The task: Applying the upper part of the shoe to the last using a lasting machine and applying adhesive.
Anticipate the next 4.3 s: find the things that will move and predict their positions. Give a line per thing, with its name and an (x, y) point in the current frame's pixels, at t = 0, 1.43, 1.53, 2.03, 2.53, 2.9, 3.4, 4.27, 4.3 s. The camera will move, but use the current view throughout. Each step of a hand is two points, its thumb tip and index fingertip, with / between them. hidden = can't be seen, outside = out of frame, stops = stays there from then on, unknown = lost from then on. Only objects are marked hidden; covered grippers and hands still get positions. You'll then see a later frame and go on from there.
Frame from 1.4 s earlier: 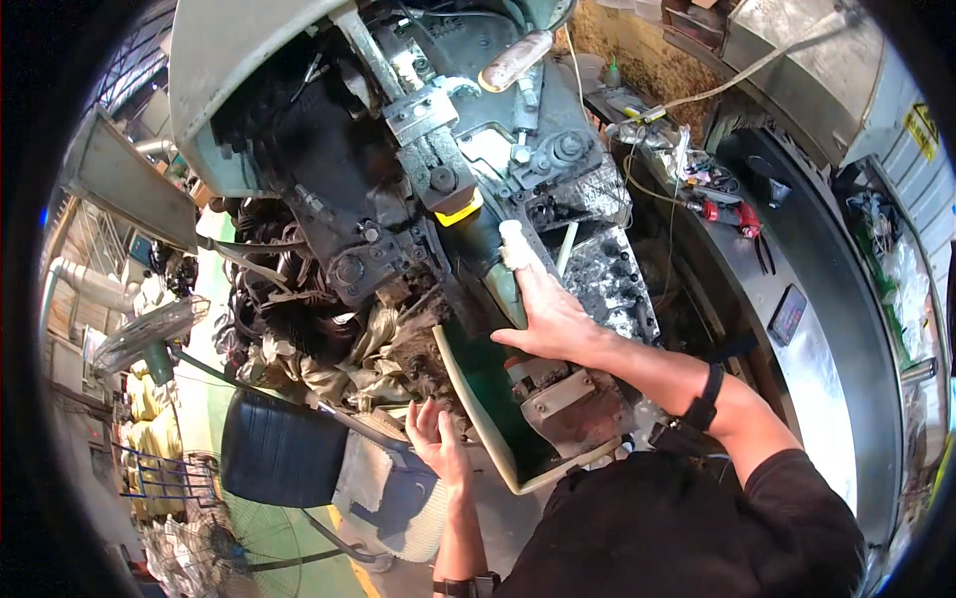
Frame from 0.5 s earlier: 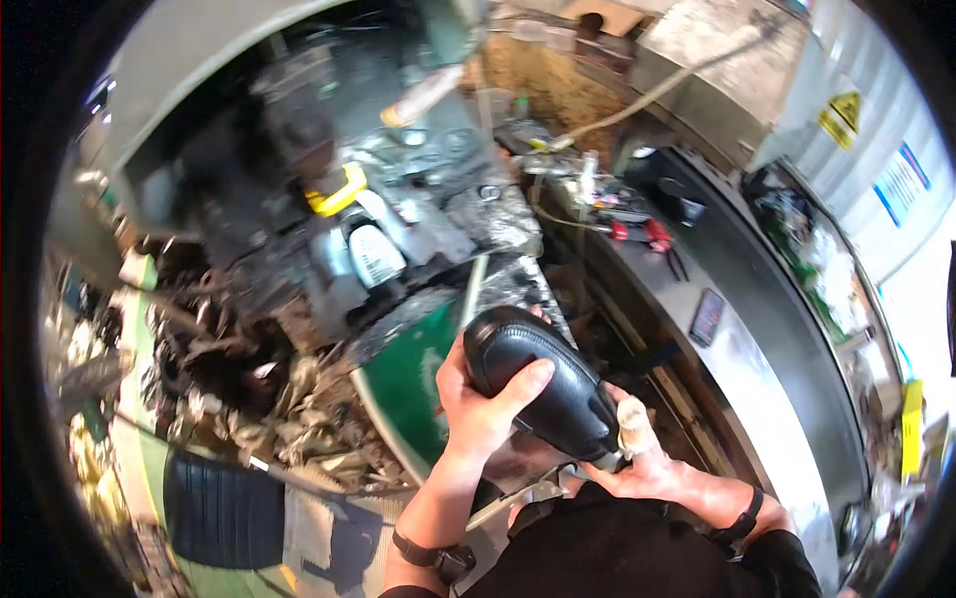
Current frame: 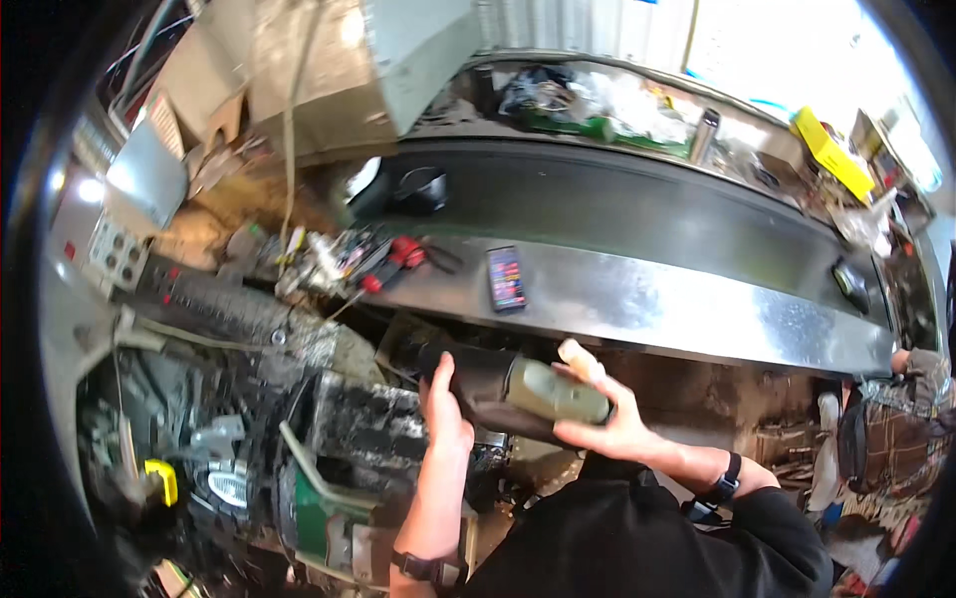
black shoe on green last: (511, 392) (789, 260) stops
black leather shoe upper: (420, 190) (495, 197) (548, 226) (573, 222) (623, 256) (659, 257) (603, 289) (602, 311) (601, 310)
green shoe last with white insole: (363, 178) hidden hidden (366, 195) (493, 181) (607, 255) (619, 300) (627, 333) (627, 333)
left hand: (451, 354)/(459, 350) (501, 195)/(502, 198) (484, 174)/(485, 176) (364, 224)/(342, 213) (467, 219)/(481, 192) (613, 334)/(636, 331) (582, 248)/(579, 255) (596, 280)/(573, 278) (593, 279)/(572, 278)
right hand: (568, 428)/(575, 363) (613, 252)/(631, 252) (602, 240)/(618, 252) (628, 242)/(623, 253) (667, 286)/(648, 292) (705, 300)/(687, 300) (617, 367)/(624, 347) (620, 378)/(638, 339) (620, 380)/(638, 338)

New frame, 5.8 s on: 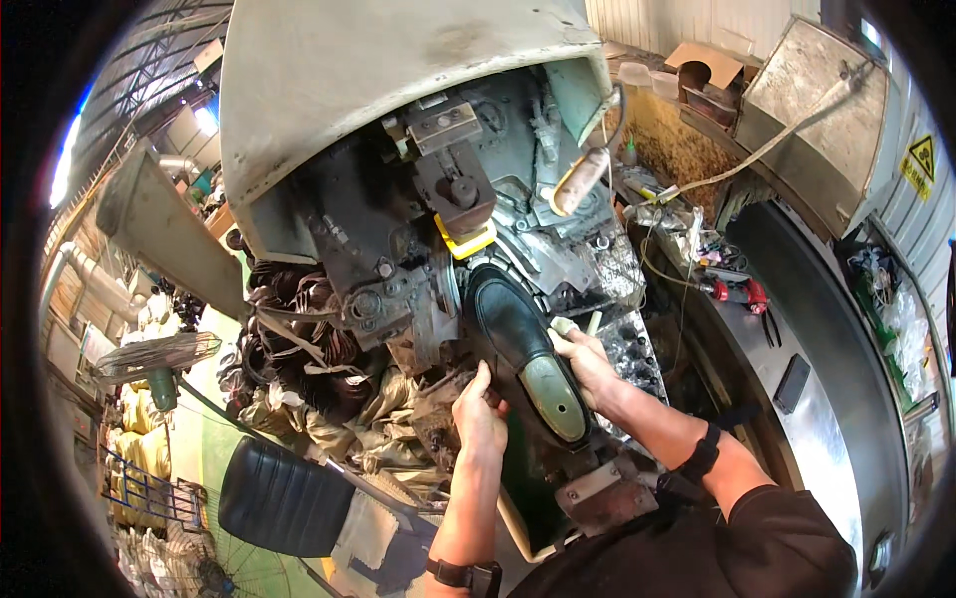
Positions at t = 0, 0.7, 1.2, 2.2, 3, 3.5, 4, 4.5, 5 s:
black leather shoe upper: (511, 329) (507, 317) (509, 320) (509, 320) (531, 334) (531, 334) (531, 334) hidden hidden
left hand: (480, 362)/(492, 366) (488, 361)/(501, 351) (484, 360)/(499, 347) (490, 353)/(506, 341) (633, 405)/(634, 387) (787, 441)/(791, 424) (782, 448)/(784, 427) (784, 393)/(787, 355) (774, 353)/(770, 328)
right hand: (548, 331)/(545, 324) (550, 323)/(552, 317) (550, 322)/(549, 320) (557, 327)/(544, 332) (737, 477)/(740, 466) (790, 485)/(790, 483) (804, 515)/(812, 507) (790, 524)/(803, 515) (801, 506)/(805, 506)

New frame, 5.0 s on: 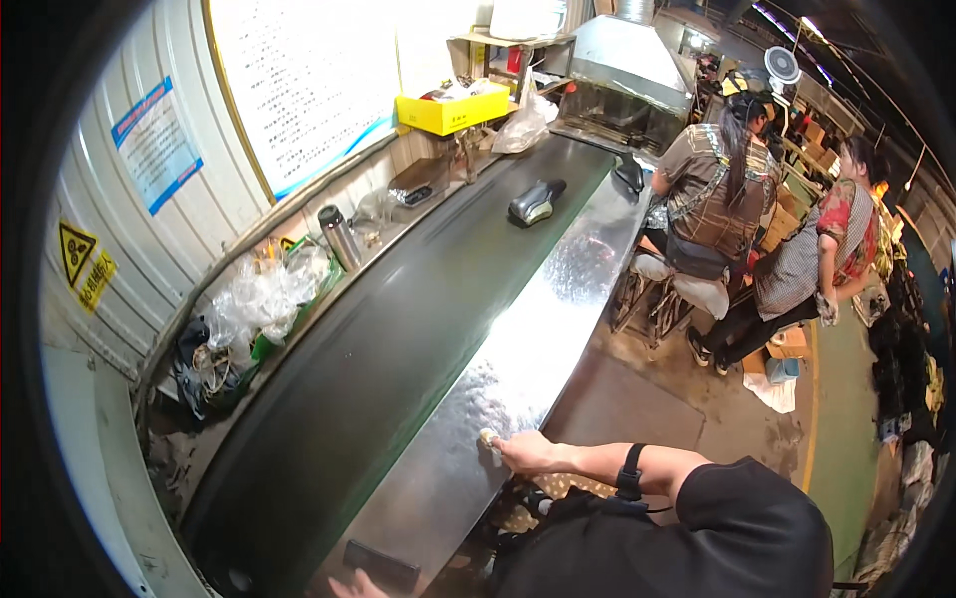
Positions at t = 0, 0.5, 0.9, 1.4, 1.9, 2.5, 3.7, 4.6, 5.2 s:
black leather shoe upper: hidden hidden hidden hidden outside (440, 286) (488, 247) stops
green shoe last with white insole: hidden hidden hidden hidden outside (436, 287) (487, 245) stops
black leather shoe upper: (235, 590) (235, 590) (235, 590) (235, 590) (235, 590) (235, 590) (381, 467) (427, 436) (458, 444)
green shoe last with white insole: hidden hidden hidden hidden (212, 597) (212, 597) hidden (266, 535) (389, 513)
left hand: (354, 577)/(330, 583) outside unknown
right hand: (500, 462)/(495, 449) (447, 523)/(423, 509) (447, 540)/(415, 534) (443, 544)/(419, 528) (388, 555)/(376, 552) (457, 285)/(461, 257) (355, 459)/(376, 444) (462, 422)/(453, 430) (496, 439)/(480, 428)

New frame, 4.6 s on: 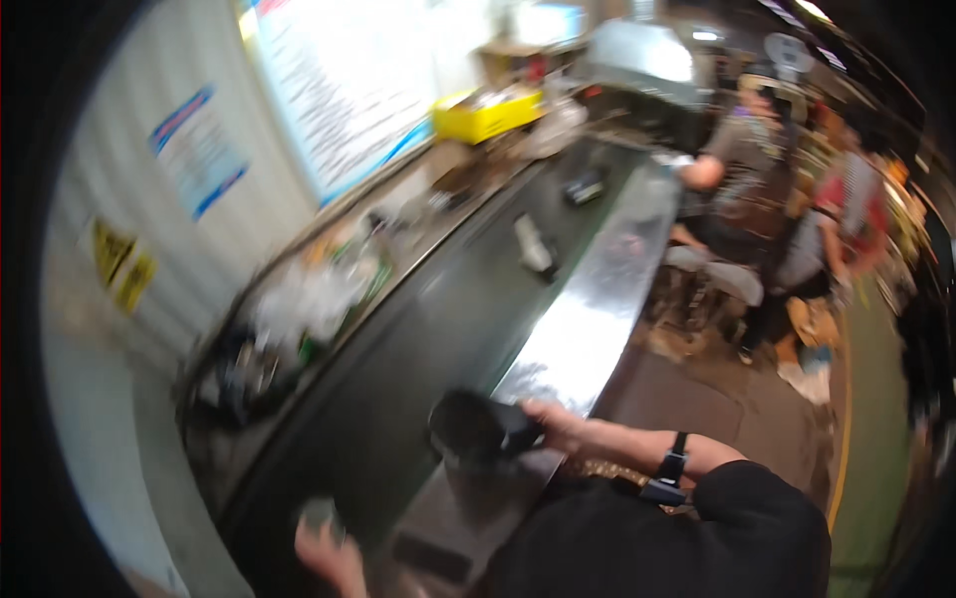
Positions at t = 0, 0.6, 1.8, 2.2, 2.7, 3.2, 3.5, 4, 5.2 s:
black leather shoe upper: (482, 428) (489, 443) (512, 490) (520, 561) outside hidden hidden outside hidden
green shoe last with white insole: (320, 522) (452, 491) (556, 484) (578, 565) outside hidden hidden hidden hidden
left hand: (342, 538)/(330, 517) (486, 487)/(494, 475) (464, 486)/(457, 501) (448, 581)/(445, 591) unknown
right hand: (520, 404)/(511, 415) (556, 414)/(539, 405) (598, 495)/(551, 460) (503, 539)/(496, 526) outside unknown

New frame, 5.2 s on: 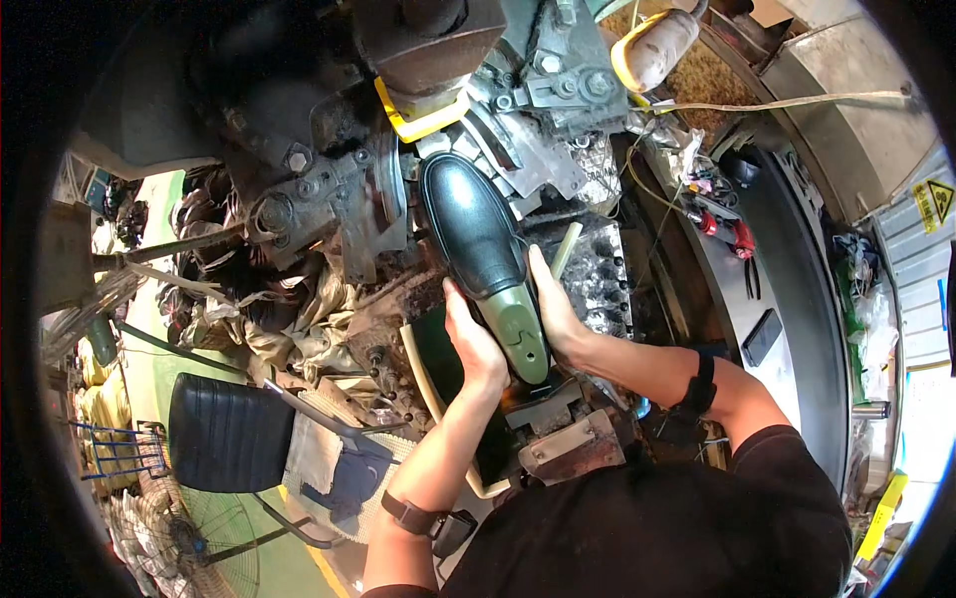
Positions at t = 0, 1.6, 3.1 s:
black leather shoe upper: (472, 227) (525, 262) (508, 261)
green shoe last with white insole: (512, 323) (535, 319) (527, 323)
left hand: (445, 284)/(474, 261) (532, 315)/(449, 276) (536, 316)/(451, 280)
right hand: (537, 248)/(495, 263) (574, 325)/(577, 316) (550, 288)/(544, 241)

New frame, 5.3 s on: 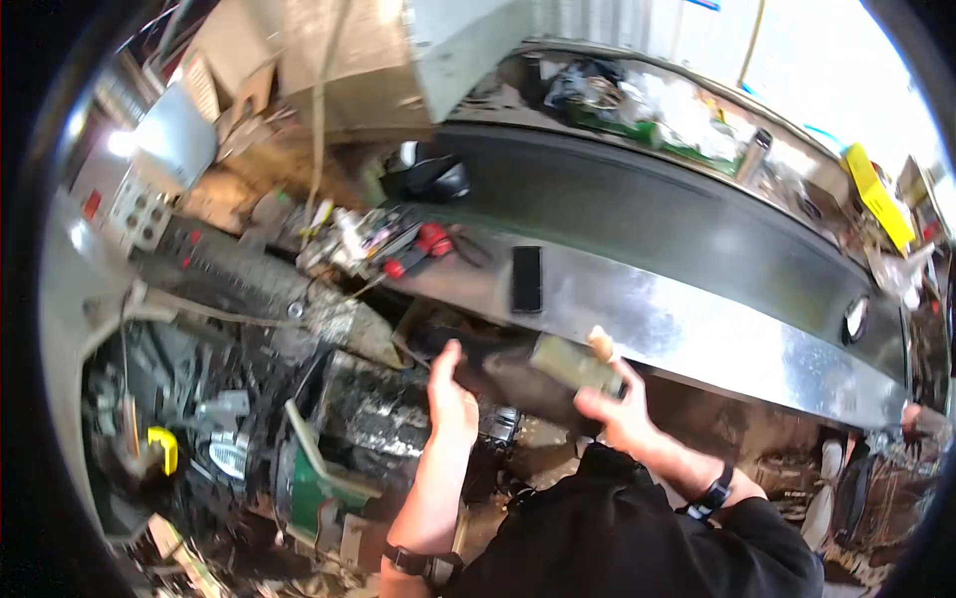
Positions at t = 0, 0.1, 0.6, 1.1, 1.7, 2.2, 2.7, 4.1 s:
black leather shoe upper: (508, 374) (620, 325) (788, 305) (804, 304) stops
green shoe last with white insole: (568, 366) (653, 310) (790, 302) (805, 302) stops
black leather shoe upper: (430, 179) (430, 179) (430, 179) (464, 181) (608, 235) (639, 264) (700, 289) (632, 344)
green shoe last with white insole: (403, 154) (403, 154) (403, 154) hidden hidden (474, 160) (628, 240) (662, 369)
left hand: (460, 348)/(462, 342) (517, 339)/(518, 330) (467, 369)/(455, 360) (466, 184)/(458, 175) (445, 177)/(430, 169) (468, 192)/(463, 169) (624, 308)/(645, 295) (637, 297)/(610, 286)
right hand: (589, 395)/(601, 350) (668, 328)/(667, 315) (828, 318)/(839, 321) (654, 274)/(653, 258) (662, 246)/(654, 247) (676, 282)/(684, 278) (731, 336)/(713, 328) (645, 409)/(668, 367)

